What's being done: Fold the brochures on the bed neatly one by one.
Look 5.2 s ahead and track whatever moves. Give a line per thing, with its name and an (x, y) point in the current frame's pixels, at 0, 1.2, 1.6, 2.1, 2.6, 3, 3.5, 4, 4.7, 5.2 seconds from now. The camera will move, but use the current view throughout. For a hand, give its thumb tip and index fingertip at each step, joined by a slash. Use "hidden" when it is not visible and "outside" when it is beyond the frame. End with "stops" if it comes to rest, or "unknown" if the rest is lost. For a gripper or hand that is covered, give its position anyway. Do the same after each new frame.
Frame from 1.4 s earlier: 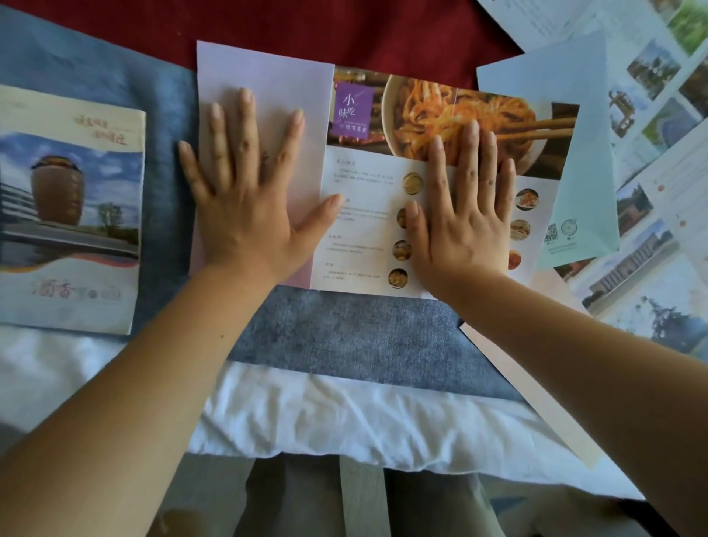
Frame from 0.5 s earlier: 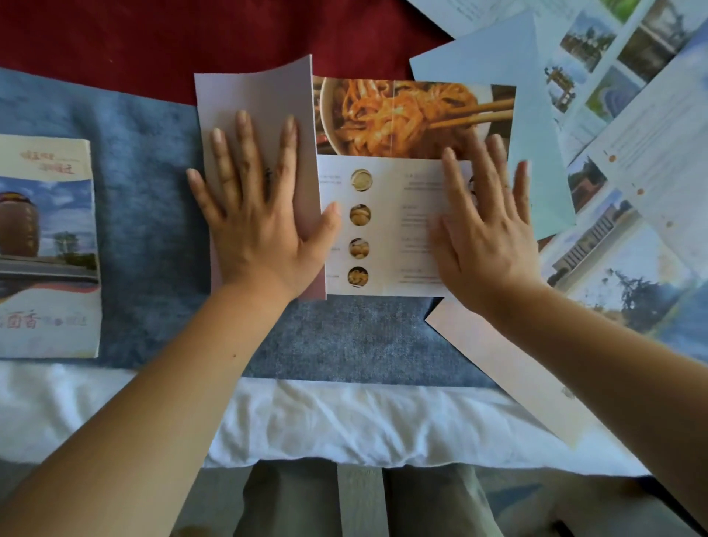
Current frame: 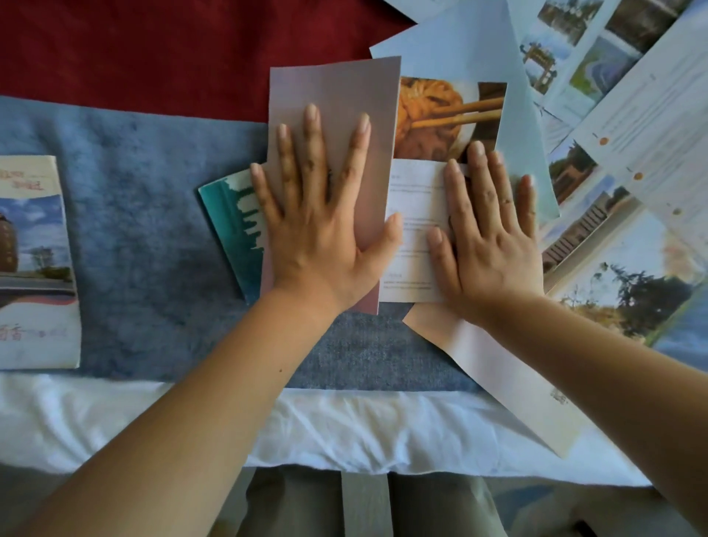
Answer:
lilac food brochure with crab cover: (382, 186) (456, 176) (472, 183) (474, 179) (424, 170) (265, 155) (232, 189) (243, 190) outside outside
left hand: (398, 209)/(349, 123) (490, 201)/(478, 133) (486, 201)/(496, 147) (476, 208)/(477, 154) (370, 190)/(373, 96) (224, 185)/(189, 91) (245, 245)/(250, 200) (281, 265)/(257, 202) (53, 306)/outside (47, 327)/(23, 278)
right hand: (441, 223)/(467, 160) (526, 231)/(540, 181) (509, 227)/(544, 183) (504, 225)/(546, 176) (426, 226)/(488, 172) (275, 226)/(318, 158) (277, 213)/(288, 159) (297, 236)/(309, 171) (50, 282)/(34, 226) (41, 287)/(30, 224)

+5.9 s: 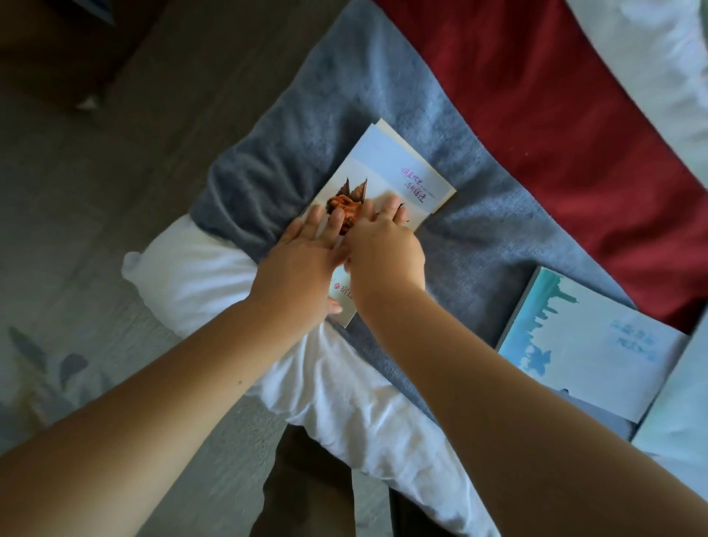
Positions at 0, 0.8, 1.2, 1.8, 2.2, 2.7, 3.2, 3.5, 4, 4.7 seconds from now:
lilac food brochure with crab cover: (360, 210) (348, 228) stops
white and teal brochure sleeve: (592, 343) (592, 343) (592, 343) (603, 328) (618, 332) (636, 338) (631, 334) (607, 322) (618, 319) (618, 319)
pale blue-green brochure with temple photos: (680, 404) (680, 404) (680, 404) outside outside outside outside outside outside outside
left hand: (344, 300)/(357, 215) (469, 300)/(493, 240) (622, 423)/(658, 357) (634, 404)/(695, 339) (646, 422)/(695, 335) (694, 399)/outside (677, 370)/outside (633, 357)/(656, 309) (698, 298)/(706, 244) outside
right hand: (358, 240)/(375, 192) (491, 303)/(495, 236) (685, 401)/outside (673, 417)/outside (676, 417)/outside (677, 416)/outside (649, 409)/(705, 380) (647, 404)/(706, 377) outside outside

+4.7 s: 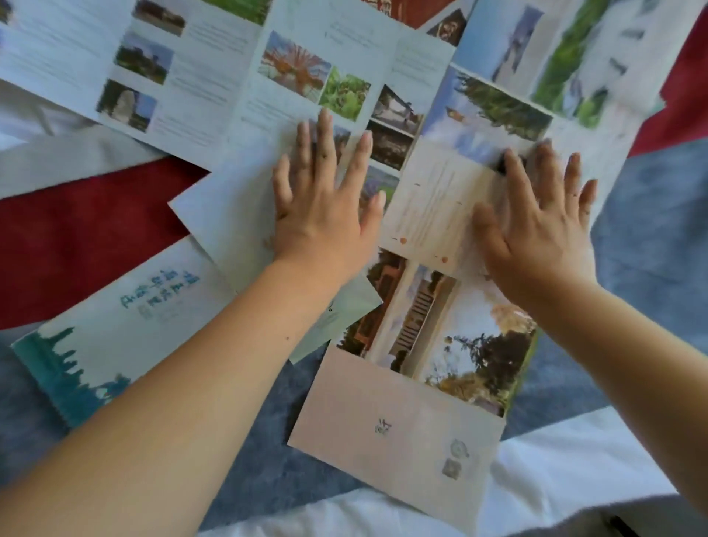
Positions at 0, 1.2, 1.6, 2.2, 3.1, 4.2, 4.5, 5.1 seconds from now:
pink brochure with red monument cover: (498, 199) (501, 285) (472, 315) (394, 380) (275, 364) (310, 364) (349, 349) (400, 327)
left hand: (379, 189)/(362, 125) (438, 362)/(429, 303) (396, 455)/(375, 376) (227, 440)/(210, 382) (82, 445)/(23, 403) (160, 448)/(105, 390) (212, 439)/(172, 375) (296, 378)/(263, 320)
right hand: (483, 203)/(514, 150) (477, 303)/(518, 257) (425, 343)/(492, 305) (281, 447)/(288, 377) (175, 429)/(168, 376) (234, 413)/(225, 360) (282, 392)/(280, 339) (335, 362)/(340, 308)

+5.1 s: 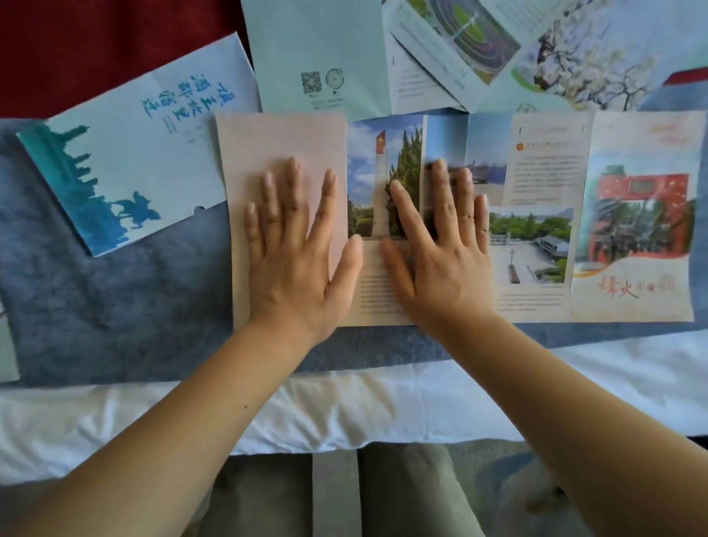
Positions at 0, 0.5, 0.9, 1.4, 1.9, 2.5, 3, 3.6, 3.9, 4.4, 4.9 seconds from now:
pink brochure with red monument cover: (459, 219) (421, 219) (310, 235) (272, 237) (293, 235) (336, 230) (389, 224) (400, 219) (400, 222) (388, 222) (296, 217)
left hand: (349, 239)/(324, 173) (314, 249)/(292, 186) (201, 268)/(168, 206) (173, 269)/(98, 203) (207, 266)/(128, 195) (278, 257)/(210, 183) (381, 253)/(317, 171) (403, 232)/(362, 172) (408, 232)/(362, 173) (403, 235)/(333, 186) (262, 242)/(271, 230)
right hand: (390, 235)/(406, 179) (354, 240)/(368, 181) (279, 255)/(284, 192) (264, 249)/(278, 182) (266, 249)/(280, 181) (374, 237)/(401, 172) (437, 235)/(467, 172) (438, 231)/(465, 174) (437, 232)/(464, 174) (409, 236)/(423, 179) (298, 249)/(314, 183)

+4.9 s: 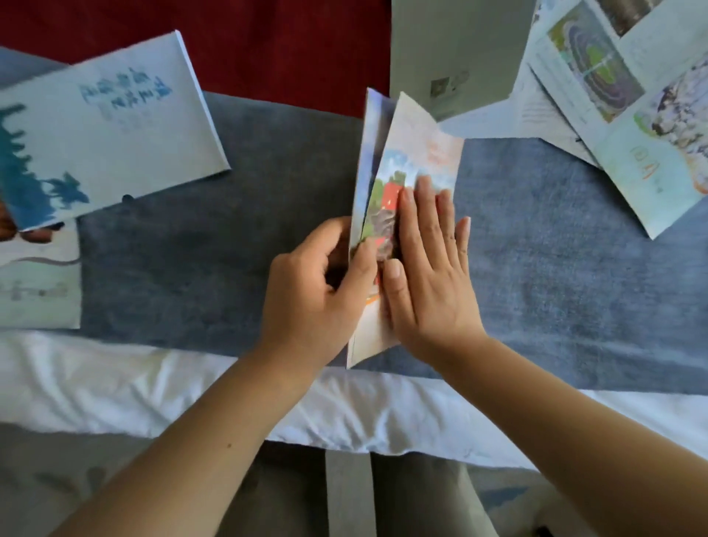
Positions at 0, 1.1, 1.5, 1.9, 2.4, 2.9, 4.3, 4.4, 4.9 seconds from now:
pink brochure with red monument cover: (398, 221) (261, 227) (271, 252) (224, 242) (161, 229) (42, 205) (62, 210) (51, 211) (41, 234)
white and teal brochure sleeve: (105, 131) (105, 131) (105, 131) (138, 124) (186, 29) (170, 34) stops
left hand: (366, 239)/(370, 229) (244, 249)/(225, 205) (300, 272)/(235, 219) unknown
right hand: (394, 252)/(414, 192) (262, 260)/(264, 207) (188, 187)/(176, 145) (106, 203)/(49, 161) (103, 85)/(111, 52) (45, 187)/(22, 148) (80, 232)/(51, 179) (79, 239)/(36, 184) (268, 243)/(257, 191)

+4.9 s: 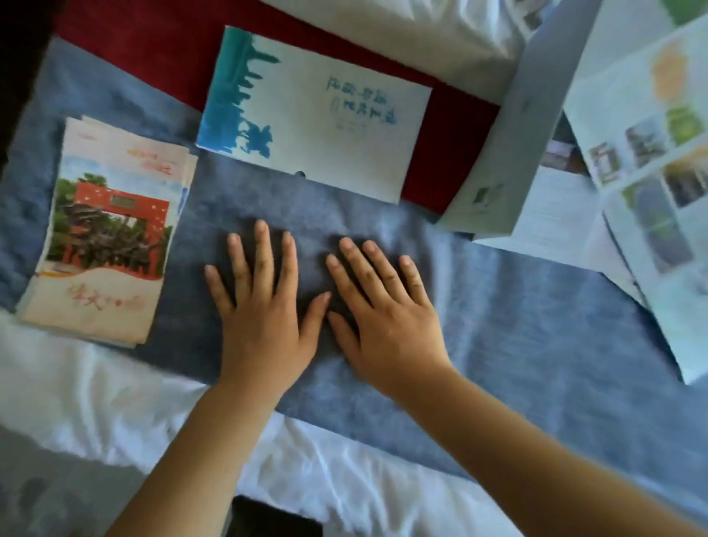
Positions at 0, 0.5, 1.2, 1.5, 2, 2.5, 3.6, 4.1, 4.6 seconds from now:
green brochure with blossom cover: (653, 144) (653, 144) (653, 144) (645, 124) (592, 205) (550, 234) (524, 296) (519, 296) (510, 288)
left hand: (322, 294)/(287, 241) (463, 312)/(435, 250) (616, 231)/(638, 165) (602, 254)/(606, 181) (529, 335)/(556, 273) (478, 303)/(486, 257) (361, 282)/(356, 223) (314, 265)/(283, 195) (306, 234)/(274, 166)
right hand: (339, 307)/(340, 257) (484, 329)/(509, 282) (613, 309)/(643, 271) (595, 353)/(615, 314) (566, 294)/(578, 254) (536, 325)/(558, 285) (472, 304)/(488, 260) (458, 306)/(483, 259) (352, 252)/(387, 199)

